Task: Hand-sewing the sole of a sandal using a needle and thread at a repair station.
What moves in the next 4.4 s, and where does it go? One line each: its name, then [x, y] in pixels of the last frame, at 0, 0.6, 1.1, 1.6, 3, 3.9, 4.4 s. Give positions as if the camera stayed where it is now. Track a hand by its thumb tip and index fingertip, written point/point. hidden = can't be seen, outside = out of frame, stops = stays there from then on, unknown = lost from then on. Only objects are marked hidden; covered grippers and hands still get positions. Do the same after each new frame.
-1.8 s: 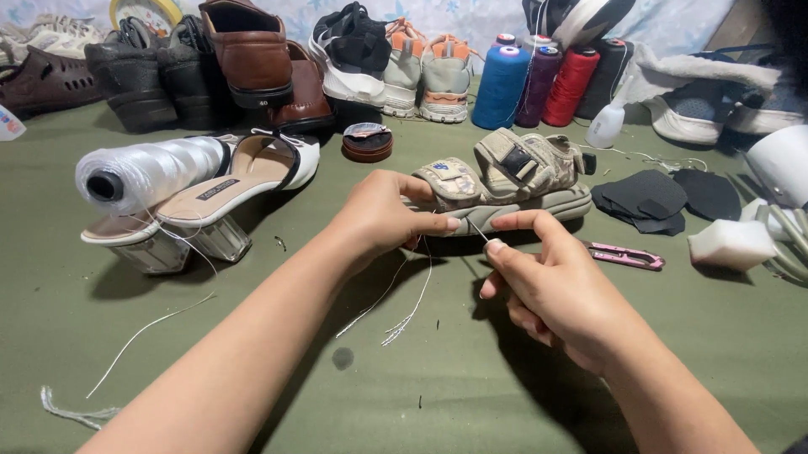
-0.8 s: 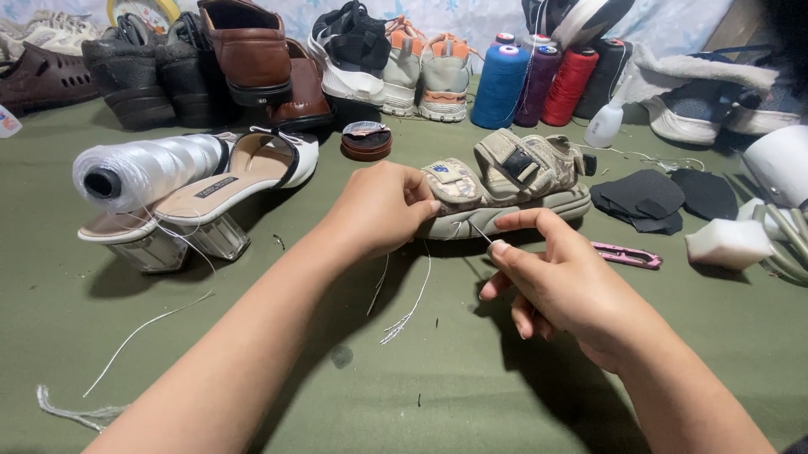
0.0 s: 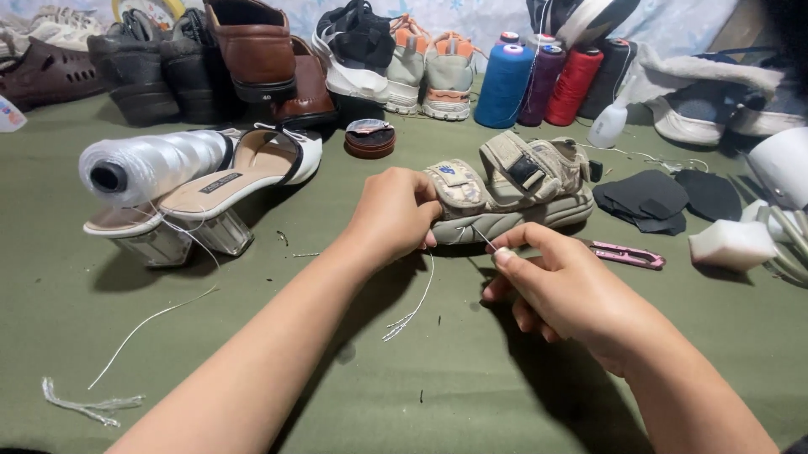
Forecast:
sewing awl with handle: [504, 257] [509, 256] [518, 257] stops
left hand: [430, 209]/[442, 220] [443, 217]/[444, 219] [451, 220]/[437, 223] [446, 219]/[442, 218] [444, 219]/[461, 225] [450, 214]/[470, 204] [457, 213]/[473, 207]
right hand: [501, 254]/[493, 261] [500, 267]/[491, 260] [516, 268]/[501, 262] [515, 268]/[501, 259] [506, 268]/[498, 256] [506, 260]/[495, 256] [506, 268]/[501, 249]

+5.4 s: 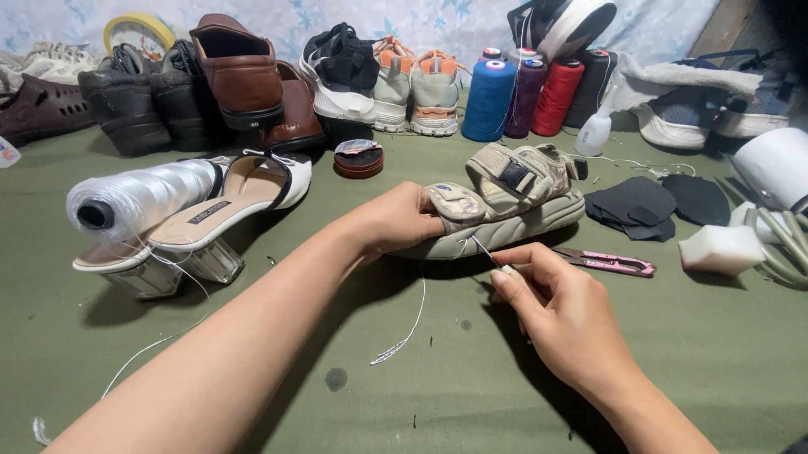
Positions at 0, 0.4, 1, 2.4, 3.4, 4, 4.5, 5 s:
beige camouflage strap sandal: [495, 204] [496, 204] [496, 204] [578, 111] [578, 107] [495, 228] [494, 232] [496, 241]
sewing awl with handle: [508, 272] [507, 268] [509, 269] [549, 287] [555, 299] [518, 304] [518, 307] [526, 314]
white stitching thread: [420, 308] [422, 306] [422, 306] [448, 314] [480, 328] [497, 349] [496, 353] [489, 351]
left hand: [447, 227]/[469, 222] [444, 226]/[459, 231] [451, 227]/[466, 223] [453, 232]/[445, 227] [462, 209]/[450, 213] [440, 251]/[444, 258] [437, 254]/[433, 263] [417, 263]/[426, 270]
right hand: [498, 277]/[492, 267] [505, 262]/[492, 264] [508, 266]/[492, 260] [534, 301]/[540, 269] [569, 291]/[534, 269] [516, 290]/[496, 290] [520, 294]/[497, 293] [518, 297]/[506, 305]

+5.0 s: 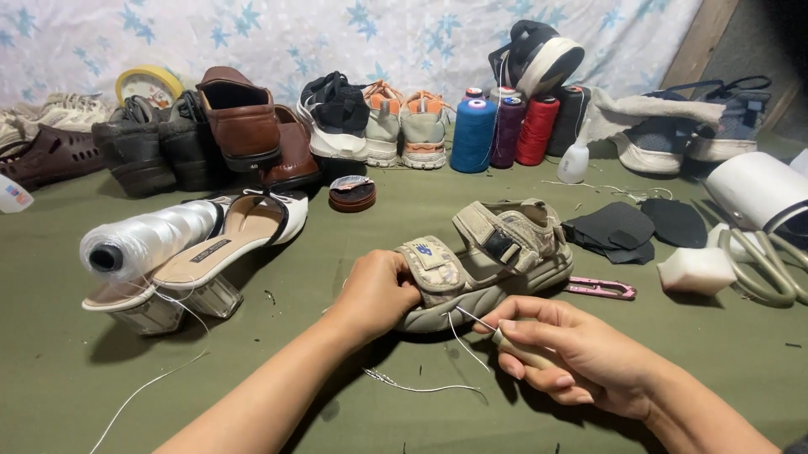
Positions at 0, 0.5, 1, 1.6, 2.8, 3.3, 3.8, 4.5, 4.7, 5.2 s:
beige camouflage strap sandal: [480, 270] [478, 268] [479, 273] [479, 259] [477, 227] [482, 229] [485, 225] [487, 231] stops
sewing awl with handle: [509, 340] [507, 325] [496, 360] [469, 328] [477, 289] [476, 297] [472, 284] [478, 291] stops
white stitching thread: [477, 378] [477, 376] [472, 385] [467, 380] [467, 356] [469, 356] [461, 351] stops
left hand: [405, 293]/[414, 300] [418, 295]/[418, 300] [424, 304]/[432, 310] [402, 282]/[403, 298] [453, 294]/[424, 262] [457, 278]/[435, 263] [450, 268]/[432, 246] [455, 273]/[431, 261] [455, 274]/[431, 261] [454, 278]/[435, 256]
right hand: [500, 325]/[490, 333] [498, 315]/[490, 328] [490, 341]/[463, 352] [467, 323]/[460, 335] [467, 299]/[470, 281] [472, 310]/[475, 274] [467, 283]/[471, 290] [475, 300]/[476, 303] stops

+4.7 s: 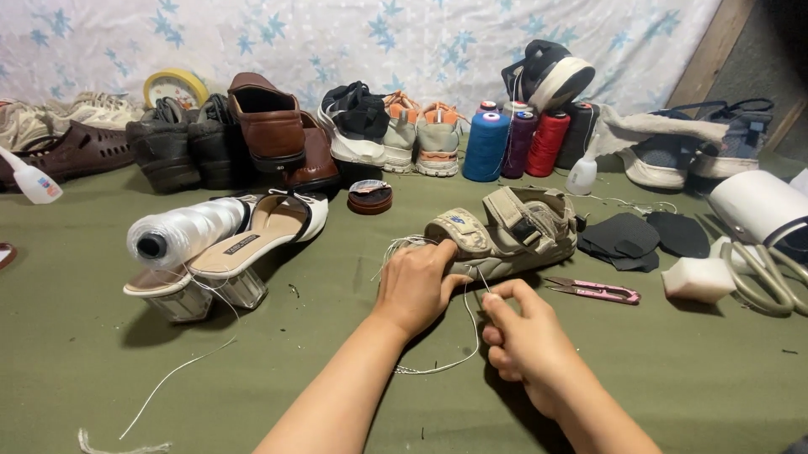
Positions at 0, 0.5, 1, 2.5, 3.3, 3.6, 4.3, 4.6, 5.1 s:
beige camouflage strap sandal: [499, 238] [498, 238] [499, 237] [470, 213] stops
sewing awl with handle: [491, 298] [490, 298] [497, 303] [502, 229] [500, 239] [502, 239] [496, 233] [505, 243] [509, 242]
white stitching thread: [476, 348] [476, 348] [476, 349] [440, 314] [444, 313] stops
left hand: [467, 277]/[445, 263] [466, 281]/[449, 259] [468, 280]/[450, 255] [449, 237]/[437, 241] [453, 244]/[444, 237] [456, 248]/[445, 243] [456, 250]/[440, 235] stops
right hand: [486, 296]/[488, 303] [491, 299]/[489, 305] [503, 294]/[496, 300] [506, 240]/[481, 225] [506, 248]/[489, 240] [500, 243]/[488, 242] [526, 236]/[511, 253] [503, 252]/[488, 237] [513, 247]/[491, 239]

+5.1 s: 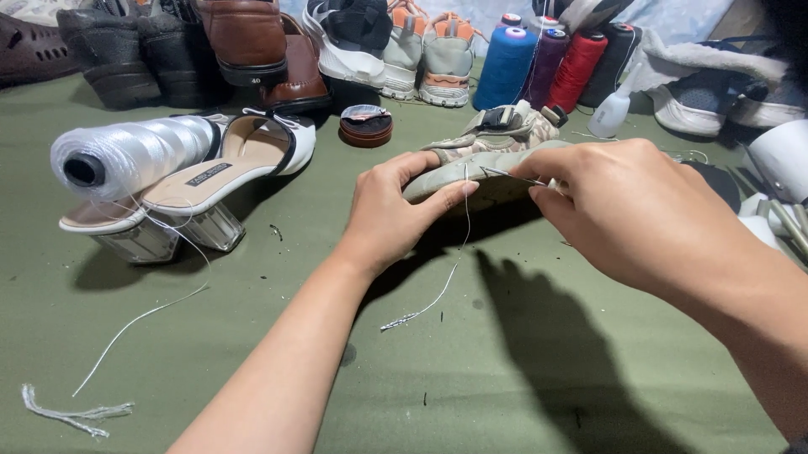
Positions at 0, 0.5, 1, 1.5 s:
beige camouflage strap sandal: [490, 151] [491, 156] [510, 163] [506, 165]
sewing awl with handle: [540, 184] [538, 183] [552, 215] [551, 215]
left hand: [470, 187]/[454, 173] [473, 195]/[453, 181] [482, 221]/[457, 178] [475, 222]/[455, 188]
right hand: [546, 191]/[517, 180] [541, 189]/[519, 182] [550, 223]/[507, 189] [554, 225]/[497, 194]

